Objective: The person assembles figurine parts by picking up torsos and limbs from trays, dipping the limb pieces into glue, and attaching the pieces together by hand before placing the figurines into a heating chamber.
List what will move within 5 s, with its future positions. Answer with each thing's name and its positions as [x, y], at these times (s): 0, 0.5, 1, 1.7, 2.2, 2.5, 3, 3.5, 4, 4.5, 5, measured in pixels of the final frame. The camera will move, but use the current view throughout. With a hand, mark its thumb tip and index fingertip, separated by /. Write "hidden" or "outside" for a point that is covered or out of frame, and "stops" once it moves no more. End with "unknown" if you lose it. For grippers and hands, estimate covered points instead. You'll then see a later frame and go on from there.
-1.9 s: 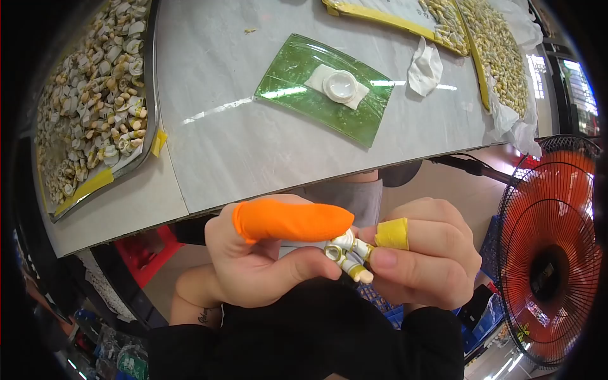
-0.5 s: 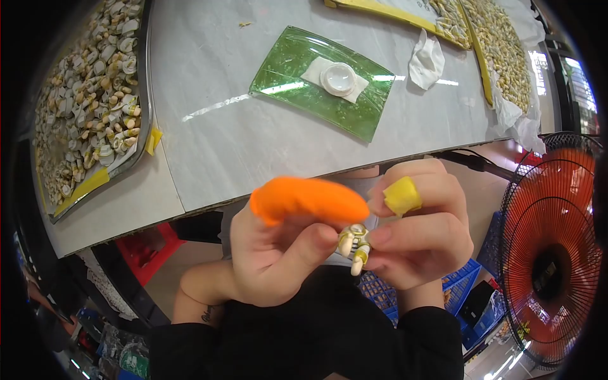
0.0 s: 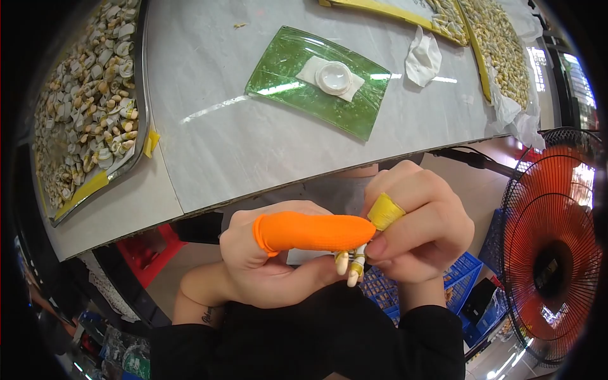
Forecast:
white and gold figurine torso: [351, 255] [303, 242] hidden hidden hidden hidden hidden hidden hidden hidden hidden
white and gold figurine torso: hidden hidden hidden hidden [294, 255] [291, 245] [293, 233] [297, 243] [325, 273] [340, 274] [351, 258]
white and gold figurine arm: hidden hidden hidden hidden hidden [376, 61] [341, 84] [360, 212] [327, 264] [348, 254] [364, 240]
left hand: [340, 260]/[353, 231] [281, 241]/[282, 207] unknown
right hand: [360, 252]/[370, 238] [351, 254]/[356, 242] [440, 181]/[436, 164] [473, 27]/[477, 20] outside [405, 75]/[392, 58] [371, 103]/[362, 84] [380, 182]/[386, 184] [346, 270]/[352, 253] [363, 256]/[367, 239] [533, 77]/[538, 57]

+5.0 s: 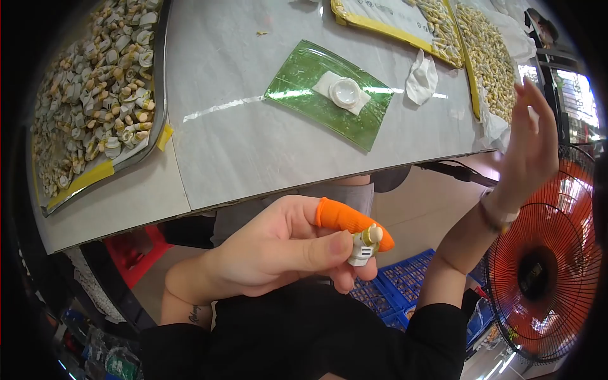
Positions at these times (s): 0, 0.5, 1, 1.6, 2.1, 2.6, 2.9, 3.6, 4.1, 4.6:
white and gold figurine torso: [361, 251] [353, 255] [341, 252] [301, 247] [272, 229] [307, 227] [310, 229] [312, 264] [320, 244] [328, 253]
white and gold figurine arm: [372, 235] [360, 236] [347, 246] [308, 251] [278, 228] [314, 214] [319, 218] [334, 277] [331, 266] [326, 271]
white and gold figurine arm: hidden hidden [440, 106] [381, 76] [350, 99] [363, 223] [340, 228] [332, 254] [338, 249] [317, 257]
left hand: [352, 237]/[375, 243] [338, 242]/[371, 248] [331, 249]/[359, 233] [285, 258]/[322, 219] [228, 254]/[300, 191] [269, 235]/[324, 202] [281, 232]/[329, 196] [318, 276]/[306, 241] [311, 269]/[308, 204] [309, 256]/[325, 221]
right hand: [519, 99]/[526, 82] [487, 92]/[486, 87] [444, 110]/[444, 92] [385, 90]/[388, 80] [379, 111]/[369, 93] [364, 225]/[389, 226] [334, 254]/[356, 236] [331, 255]/[366, 256] [342, 253]/[365, 253] [336, 240]/[356, 238]

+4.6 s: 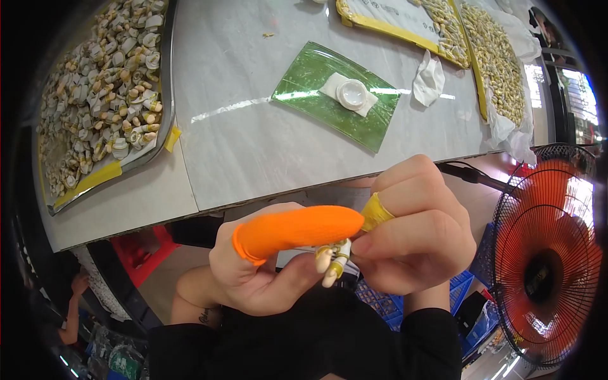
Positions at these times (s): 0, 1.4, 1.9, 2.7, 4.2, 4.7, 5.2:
white and gold figurine torso: [335, 255] [349, 266] [350, 263] hidden hidden hidden hidden
white and gold figurine arm: [333, 273] [350, 282] [353, 279] hidden hidden hidden hidden
white and gold figurine arm: [324, 258] [349, 265] [351, 262] hidden hidden hidden hidden
left hand: [317, 258]/[332, 223] [340, 269]/[347, 226] [336, 264]/[345, 227] [66, 108]/[57, 75] [36, 190]/[32, 179] [40, 131]/[39, 118] unknown
right hand: [343, 242]/[363, 241] [357, 265]/[372, 252] [360, 264]/[369, 250] unknown

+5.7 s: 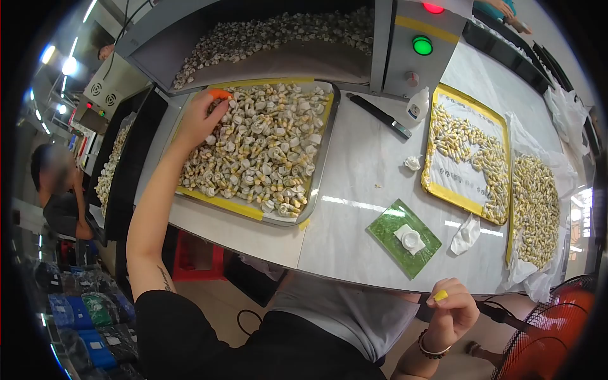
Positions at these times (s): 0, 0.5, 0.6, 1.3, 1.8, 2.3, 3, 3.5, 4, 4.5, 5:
pile of white figurine torsos: [275, 34] [275, 34] [275, 34] [282, 39] [288, 38] [289, 40] [298, 46] [301, 53] [310, 62] [312, 66] [314, 67]
left hand: [226, 104]/[229, 97] [239, 109]/[245, 83] [226, 58]/[224, 47] [184, 65]/[185, 72] [220, 48]/[222, 47] [288, 33]/[293, 32] [206, 47]/[194, 48] [197, 39]/[189, 47] [211, 20]/[203, 24] [224, 19]/[218, 20] [238, 21]/[235, 19]
right hand: [438, 304]/[439, 303] [455, 286]/[457, 282] [457, 282]/[458, 278] [449, 277]/[456, 262] [451, 271]/[451, 261] [452, 269]/[450, 258] [449, 266]/[449, 258] [447, 267]/[446, 259] [443, 265]/[442, 255] [442, 260]/[443, 253] [443, 265]/[444, 258]

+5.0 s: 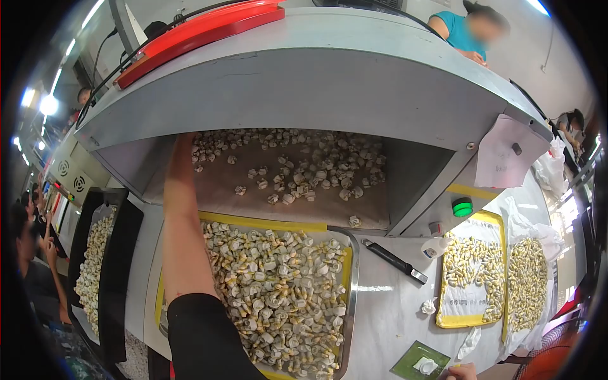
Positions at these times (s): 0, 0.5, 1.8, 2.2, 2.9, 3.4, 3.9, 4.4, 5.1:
pile of white figurine torsos: [299, 160] [294, 156] [289, 155] [297, 158] [298, 159] [305, 161] [299, 152] [309, 167] [365, 250]
left hand: [219, 107]/[214, 102] [271, 128]/[267, 120] [200, 132]/[189, 130] [208, 111]/[201, 105] [226, 113]/[222, 108] [285, 118]/[280, 107] [364, 173]/[366, 153] [346, 163]/[344, 144] outside
right hand: [452, 373]/[453, 368] [454, 375]/[453, 369] [455, 376]/[451, 372] [455, 375]/[453, 369] [455, 375]/[452, 371] [449, 377]/[449, 374] [449, 379]/[449, 375] outside/[450, 377] [517, 334]/[522, 324]

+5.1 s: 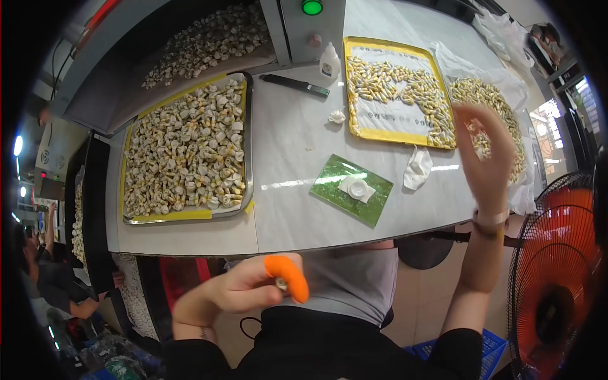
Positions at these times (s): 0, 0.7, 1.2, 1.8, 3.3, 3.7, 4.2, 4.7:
white and gold figurine torso: [281, 283] [311, 267] [318, 247] [324, 251] [366, 262] [346, 267] [340, 267] [324, 254]
white and gold figurine arm: hidden [396, 98] [381, 211] [357, 193] [375, 255] [349, 258] [342, 259] [330, 255]
white and gold figurine arm: hidden hidden hidden hidden hidden hidden [419, 194] [361, 191]
left hand: [280, 297]/[303, 296] [291, 277]/[326, 259] [300, 259]/[330, 237] [309, 254]/[343, 241] [354, 254]/[374, 261] [330, 261]/[357, 260] [325, 263]/[357, 260] [312, 262]/[336, 239]
right hand: [460, 121]/[460, 107] [416, 103]/[409, 100] [389, 212]/[383, 204] [372, 195]/[367, 191] [404, 229]/[395, 216] [484, 159]/[486, 156] [428, 196]/[427, 187] [377, 193]/[371, 188]

